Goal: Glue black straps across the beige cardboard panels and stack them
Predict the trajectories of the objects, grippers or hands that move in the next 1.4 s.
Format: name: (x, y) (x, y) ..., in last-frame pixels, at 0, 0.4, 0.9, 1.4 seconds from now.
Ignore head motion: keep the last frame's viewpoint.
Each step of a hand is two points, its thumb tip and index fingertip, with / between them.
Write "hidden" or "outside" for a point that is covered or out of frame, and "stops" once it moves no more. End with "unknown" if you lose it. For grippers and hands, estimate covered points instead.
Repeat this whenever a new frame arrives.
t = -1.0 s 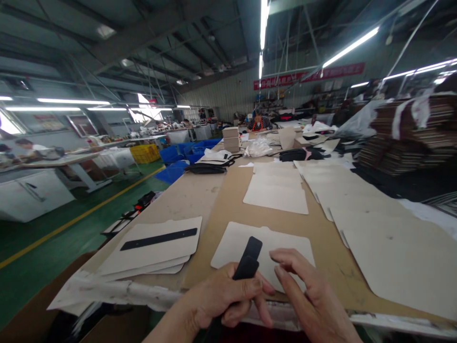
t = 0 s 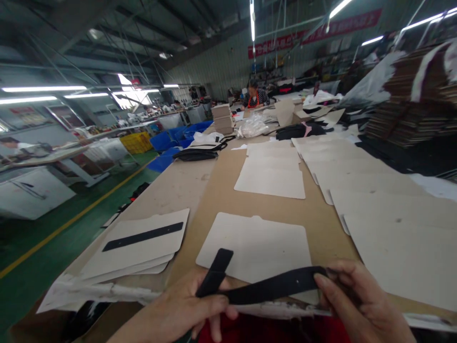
black strap: (275, 287) (252, 245) stops
bunch of black straps: (213, 276) (194, 232) (199, 230) (203, 230)
left hand: (233, 302)/(239, 307) (214, 239)/(208, 248) (215, 236)/(211, 240) (216, 233)/(213, 235)
right hand: (315, 280)/(313, 272) (300, 257)/(293, 249) (297, 252)/(292, 248) (296, 251)/(292, 247)

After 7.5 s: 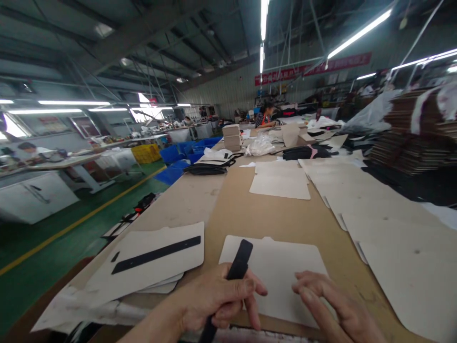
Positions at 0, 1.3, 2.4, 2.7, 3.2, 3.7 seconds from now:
black strap: hidden (268, 308) (267, 264) (268, 264) (270, 270) (271, 269)
bunch of black straps: (237, 267) (212, 294) (220, 258) (222, 257) (219, 272) (225, 253)
left hand: (256, 284)/(263, 293) (227, 310)/(230, 311) (233, 256)/(230, 260) (234, 256)/(231, 261) (230, 269)/(229, 278) (229, 261)/(228, 260)

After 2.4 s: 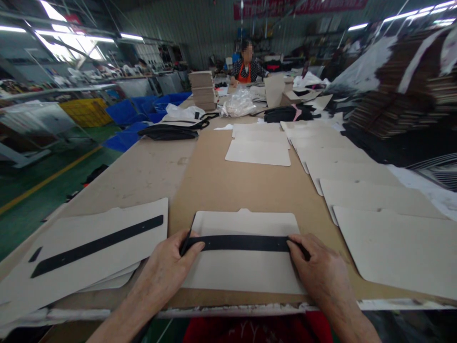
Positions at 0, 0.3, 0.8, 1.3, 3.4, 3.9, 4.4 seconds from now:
beige cardboard panel: (244, 252) (244, 252) (248, 257) (252, 256) (254, 245) (128, 237) (145, 226)
black strap: (241, 243) (242, 244) (255, 253) (258, 249) (251, 248) (129, 232) (145, 230)
bunch of black straps: (186, 244) (188, 242) (181, 265) (193, 234) (187, 310) (136, 234) (95, 171)
left hand: (202, 240)/(200, 243) (203, 239)/(200, 244) (196, 259)/(195, 267) (198, 243)/(198, 241) (174, 325)/(196, 281) unknown
right hand: (293, 242)/(288, 240) (292, 243)/(287, 241) (293, 254)/(286, 246) (295, 252)/(290, 245) unknown

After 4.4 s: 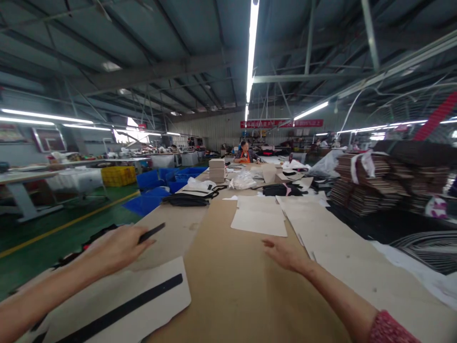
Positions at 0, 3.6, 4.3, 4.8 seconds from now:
beige cardboard panel: (257, 199) (257, 199) (249, 208) (248, 217)
bunch of black straps: (150, 233) hidden (197, 228) (195, 243)
right hand: (266, 250)/(261, 244) (268, 223)/(272, 227) unknown

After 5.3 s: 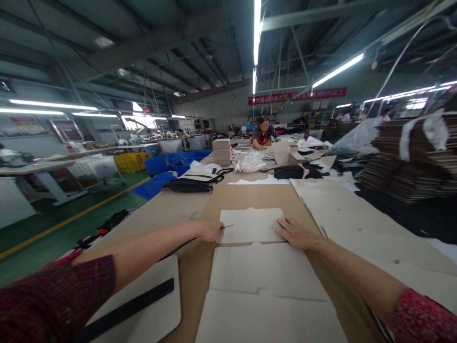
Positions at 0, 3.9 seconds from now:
beige cardboard panel: (251, 226) (172, 296)
bunch of black straps: (224, 227) outside
left hand: (226, 232)/(226, 234) outside
right hand: (277, 229)/(278, 223) outside

